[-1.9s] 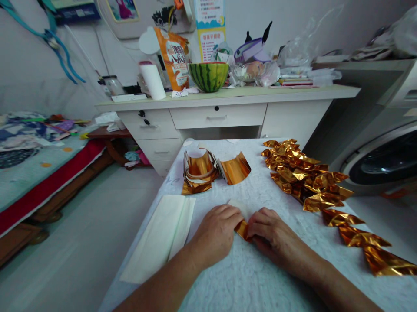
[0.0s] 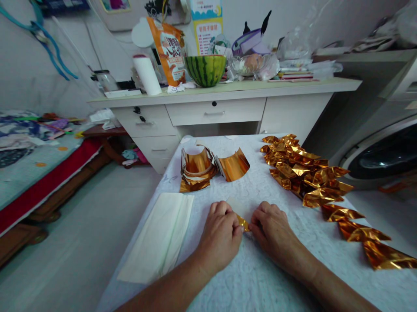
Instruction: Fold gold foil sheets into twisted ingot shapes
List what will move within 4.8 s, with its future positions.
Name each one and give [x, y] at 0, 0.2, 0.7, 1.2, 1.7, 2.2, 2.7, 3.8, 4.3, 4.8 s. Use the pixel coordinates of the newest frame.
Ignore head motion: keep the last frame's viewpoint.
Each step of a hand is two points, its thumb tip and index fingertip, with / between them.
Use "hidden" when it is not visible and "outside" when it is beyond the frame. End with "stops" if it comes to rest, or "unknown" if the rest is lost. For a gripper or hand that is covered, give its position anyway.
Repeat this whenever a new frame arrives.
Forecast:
gold foil sheet with white backing: [243, 224] [244, 224] [244, 224] [242, 223] [244, 226] [244, 227] [234, 218] [244, 207] [250, 213] [248, 217]
left hand: [238, 227]/[237, 232] [238, 226]/[238, 232] [235, 226]/[239, 227] [235, 228]/[239, 229] [232, 229]/[239, 229] [230, 232]/[239, 230] [225, 212]/[222, 202] [236, 211]/[236, 205] [234, 220]/[239, 216] [242, 225]/[241, 203]
right hand: [252, 223]/[253, 229] [252, 222]/[252, 229] [252, 223]/[250, 225] [245, 226]/[247, 226] [256, 224]/[250, 213] [257, 218]/[256, 213] [250, 224]/[252, 219] [255, 215]/[253, 210] [261, 203]/[265, 213] [259, 205]/[265, 200]

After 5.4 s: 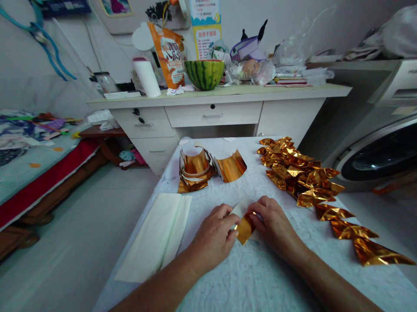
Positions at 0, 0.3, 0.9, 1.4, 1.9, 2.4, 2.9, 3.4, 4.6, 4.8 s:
left hand: [234, 232]/[243, 228] [230, 239]/[250, 235] [239, 236]/[241, 239] [237, 238]/[241, 236] [238, 235]/[238, 238] [238, 233]/[237, 234] [234, 228]/[236, 233] [233, 228]/[234, 232] [230, 231]/[233, 230] [230, 230]/[233, 229]
right hand: [252, 213]/[248, 217] [251, 215]/[247, 224] [250, 240]/[248, 230] [250, 233]/[244, 232] [250, 230]/[247, 234] [244, 229]/[245, 234] [245, 227]/[246, 232] [247, 225]/[248, 232] [247, 226]/[244, 229] [241, 227]/[244, 228]

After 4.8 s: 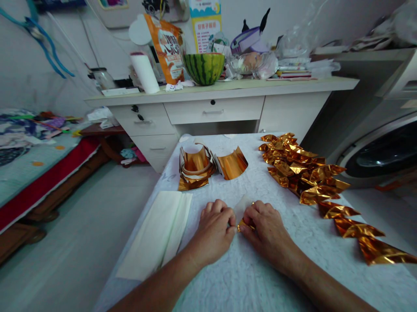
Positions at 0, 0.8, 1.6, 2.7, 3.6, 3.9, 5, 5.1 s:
gold foil sheet with white backing: [240, 219] [244, 221] [246, 216] [243, 209] [239, 212] stops
left hand: [231, 228]/[234, 227] [231, 228]/[234, 226] [229, 229]/[235, 225] [234, 216]/[232, 214] [229, 207]/[232, 202] [229, 206]/[226, 205] [228, 216]/[237, 201] [227, 215]/[240, 201]
right hand: [243, 225]/[246, 226] [256, 226]/[236, 211] [260, 205]/[256, 200] [252, 209]/[252, 209] [248, 219]/[252, 210] [249, 222]/[246, 214] [259, 223]/[247, 225] [256, 226]/[247, 229]

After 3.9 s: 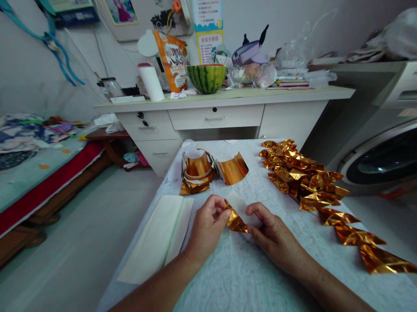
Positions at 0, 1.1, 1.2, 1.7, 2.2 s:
left hand: [229, 211]/[227, 210] [228, 221]/[238, 206] [228, 221]/[240, 207] [230, 218]/[244, 207] [235, 225]/[244, 212]
right hand: [249, 228]/[247, 219] [259, 229]/[247, 231] [256, 231]/[247, 235] [246, 234]/[245, 242] [245, 232]/[243, 238]

